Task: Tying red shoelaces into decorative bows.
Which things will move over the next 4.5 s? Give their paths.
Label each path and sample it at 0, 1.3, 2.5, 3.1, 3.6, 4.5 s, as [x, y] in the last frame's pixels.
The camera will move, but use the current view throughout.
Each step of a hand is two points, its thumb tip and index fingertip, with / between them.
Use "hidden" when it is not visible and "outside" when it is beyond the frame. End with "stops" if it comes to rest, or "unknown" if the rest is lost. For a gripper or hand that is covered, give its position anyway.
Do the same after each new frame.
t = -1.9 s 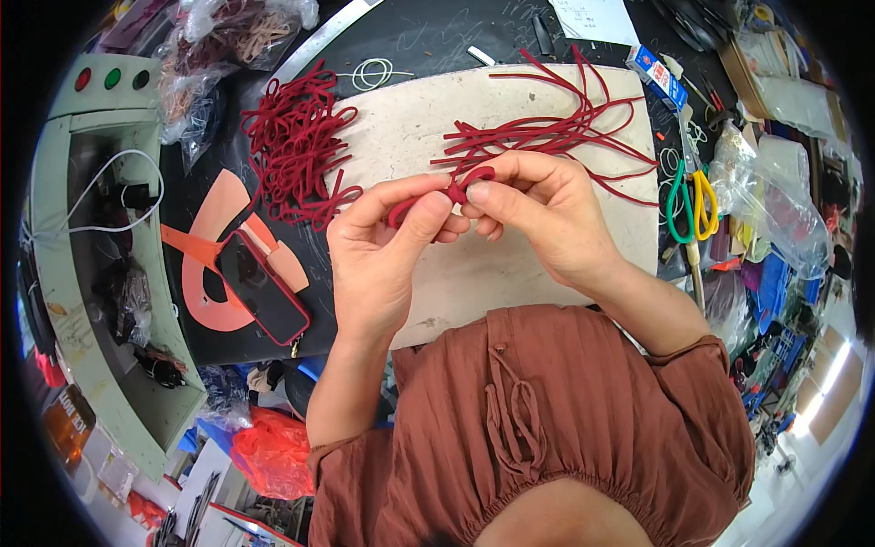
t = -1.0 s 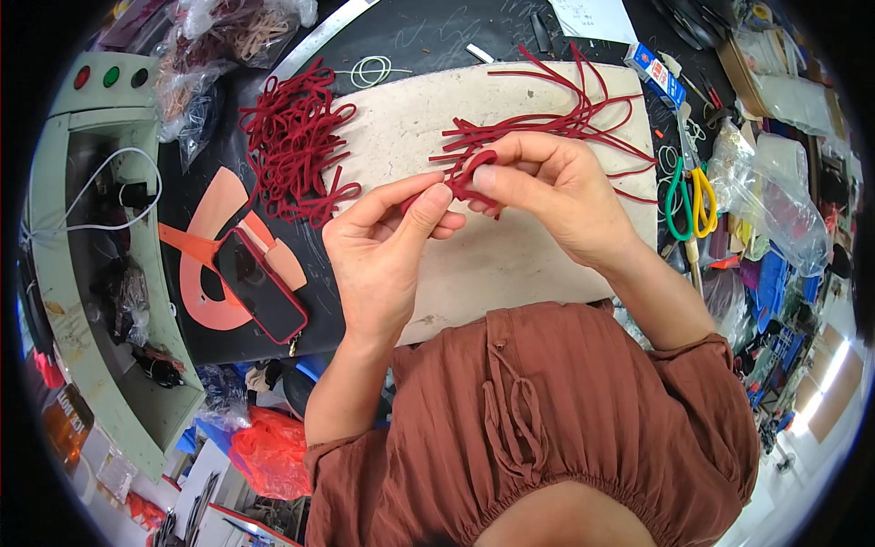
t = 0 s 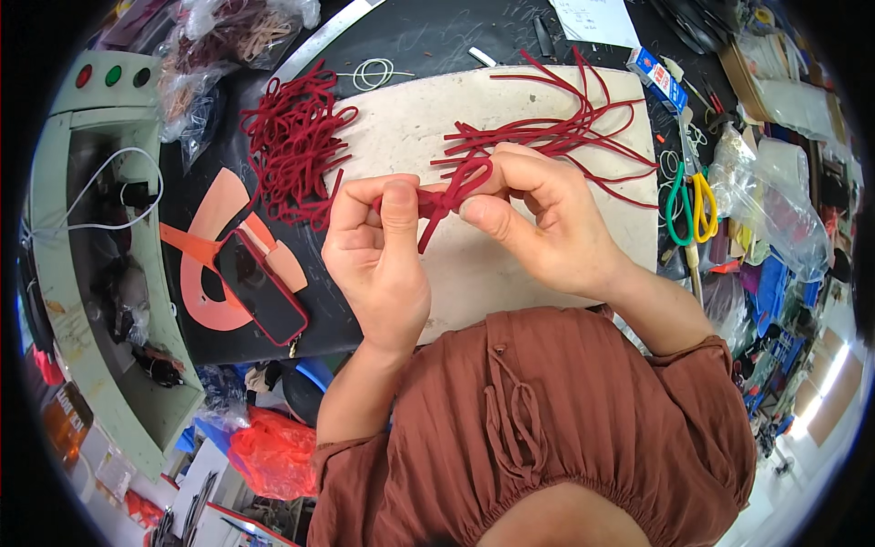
red shoelace: [443, 202] [489, 234] [473, 228] [497, 252] [484, 225] [477, 218]
left hand: [395, 188]/[408, 188] [471, 239]/[474, 233] [455, 208]/[475, 215] [497, 254]/[494, 267] [476, 240]/[485, 221] [467, 245]/[481, 225]
right hand: [470, 216]/[482, 213] [516, 227]/[502, 229] [497, 204]/[481, 201] [503, 237]/[497, 257] [502, 226]/[497, 215] [490, 223]/[484, 216]

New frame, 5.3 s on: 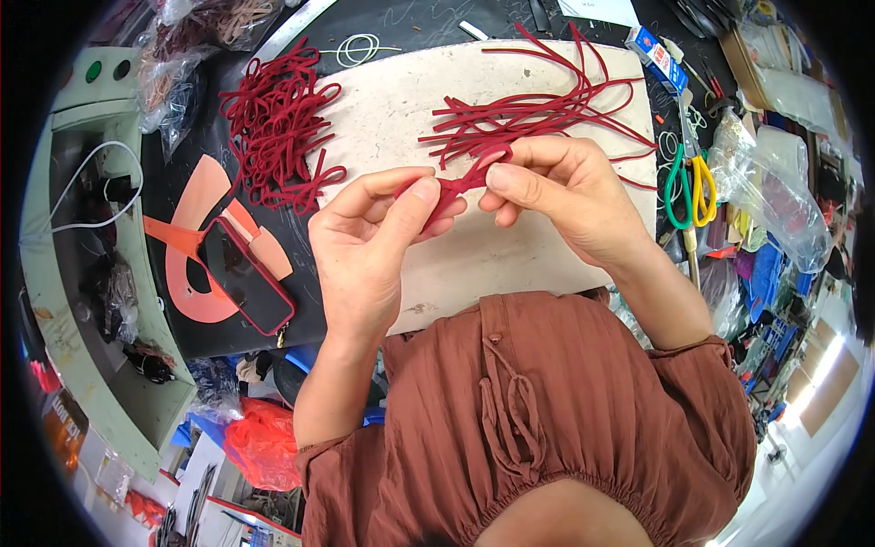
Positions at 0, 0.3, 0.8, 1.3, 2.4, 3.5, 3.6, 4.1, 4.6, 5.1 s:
red shoelace: [450, 189] [469, 197] hidden hidden hidden hidden hidden hidden hidden hidden
red shoelace: hidden hidden hidden [490, 112] [422, 125] [428, 137] [429, 128] [430, 146] [404, 160] [425, 159]
left hand: [424, 187]/[430, 172] [473, 215]/[475, 214] [305, 122]/[289, 99] [448, 132]/[464, 97] [396, 142]/[379, 119] [395, 168]/[383, 139] [397, 165]/[388, 134] [418, 169]/[412, 137] [362, 176]/[366, 151] [433, 184]/[437, 161]
right hand: [497, 173]/[483, 185] [492, 197]/[494, 207] [537, 99]/[537, 99] [519, 119]/[511, 109] [446, 140]/[433, 122] [471, 188]/[463, 165] [462, 162]/[457, 141] [466, 144]/[463, 124] [435, 179]/[429, 152] [466, 191]/[450, 149]

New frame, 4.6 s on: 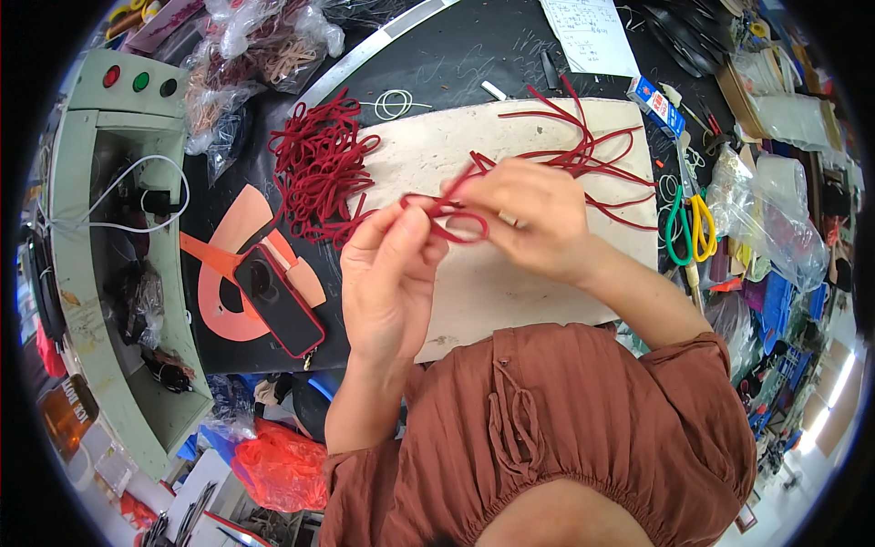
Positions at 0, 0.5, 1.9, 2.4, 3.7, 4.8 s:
red shoelace: [440, 209] [457, 209] [463, 215] [465, 221] [476, 207] [451, 228]
left hand: [407, 220]/[411, 201] [463, 230]/[466, 211] [440, 224]/[442, 214] [450, 235]/[449, 198] unknown
right hand: [464, 225]/[460, 204] [489, 236]/[478, 203] [493, 215]/[482, 212] [495, 225]/[486, 212] [496, 209]/[484, 198] [484, 241]/[487, 234]

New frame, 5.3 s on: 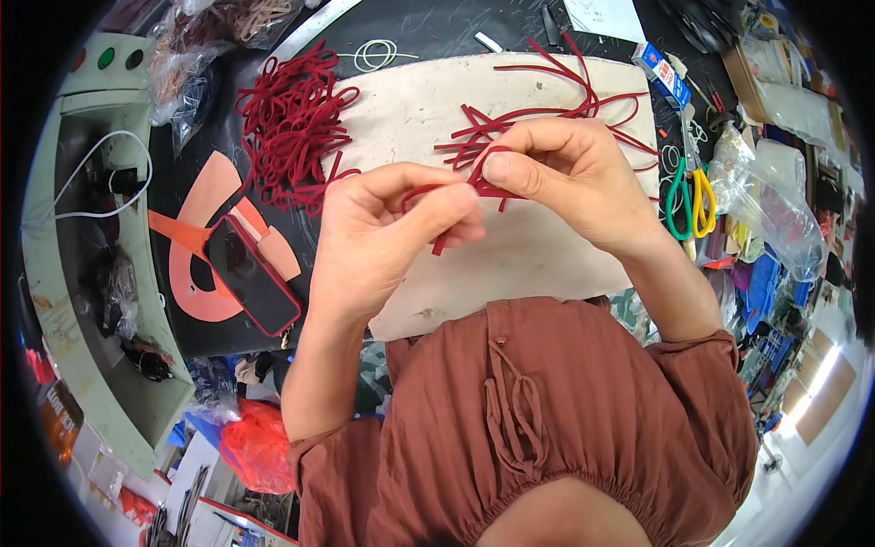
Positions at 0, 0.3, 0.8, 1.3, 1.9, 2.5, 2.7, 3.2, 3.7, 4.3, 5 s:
red shoelace: hidden hidden hidden hidden hidden [497, 156] [479, 159] [460, 152] [472, 157] [467, 146] [472, 198]
left hand: [437, 166]/[460, 180] [478, 202]/[476, 215] [460, 198]/[469, 173] [444, 202]/[448, 177] [324, 147]/[311, 126] [463, 172]/[472, 140] [443, 164]/[443, 136] [436, 155]/[418, 142] [452, 182]/[452, 157] [441, 177]/[429, 147] [456, 192]/[458, 177]
right hand: [495, 165]/[485, 171] [500, 198]/[497, 196] [507, 195]/[500, 180] [515, 155]/[484, 172] [562, 151]/[558, 143] [551, 170]/[541, 155] [542, 164]/[536, 146] [477, 165]/[472, 144] [496, 170]/[491, 170] [507, 161]/[502, 148] [490, 165]/[477, 152]

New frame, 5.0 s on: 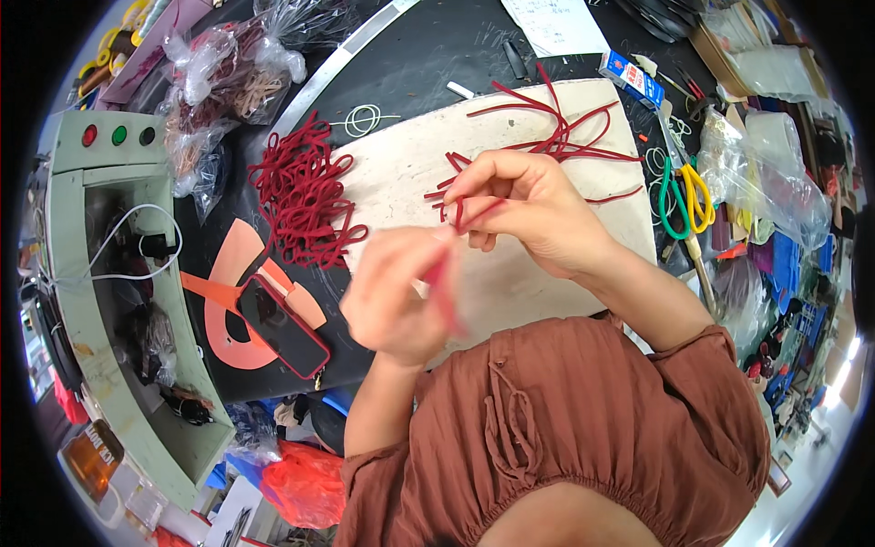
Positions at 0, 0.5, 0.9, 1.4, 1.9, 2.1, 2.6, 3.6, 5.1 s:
red shoelace: [451, 243] [466, 257] [410, 227] [425, 217] [446, 251] [467, 261] [434, 234] stops
left hand: [439, 240]/[434, 229] [445, 254]/[450, 237] [378, 237]/[385, 215] [432, 234]/[430, 219] [445, 253]/[437, 232] [456, 264]/[447, 240] [418, 249]/[416, 244] [432, 258]/[421, 222] [425, 247]/[425, 230]
right hand: [462, 213]/[451, 203] [465, 181]/[433, 174] [466, 224]/[441, 216] [475, 244]/[450, 226] [461, 253]/[447, 223] [471, 236]/[461, 229] [474, 235]/[463, 230] [459, 239]/[453, 228] [456, 243]/[456, 235]

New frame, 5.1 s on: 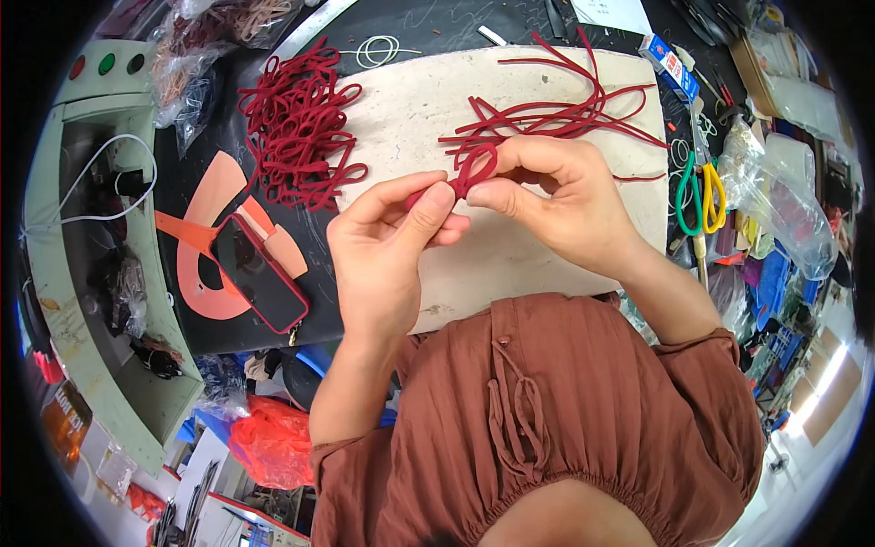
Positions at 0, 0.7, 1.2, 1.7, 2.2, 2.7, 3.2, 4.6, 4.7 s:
red shoelace: [459, 185] [451, 198] [406, 180] [465, 177] [464, 189] hidden hidden hidden hidden
red shoelace: hidden hidden hidden hidden hidden hidden [534, 131] [483, 125] [473, 142]
left hand: [441, 195]/[440, 176] [405, 185]/[418, 182] [368, 175]/[380, 164] [431, 195]/[435, 169] [450, 185]/[459, 178] [284, 140]/[260, 123] [479, 160]/[504, 129] [468, 153]/[455, 118] [451, 164]/[450, 137]
right hand: [481, 195]/[479, 186] [479, 209]/[500, 207] [477, 180]/[474, 178] [496, 156]/[484, 154] [490, 177]/[484, 185] [583, 148]/[579, 136] [572, 136]/[572, 130] [505, 127]/[498, 136] [503, 160]/[506, 150]

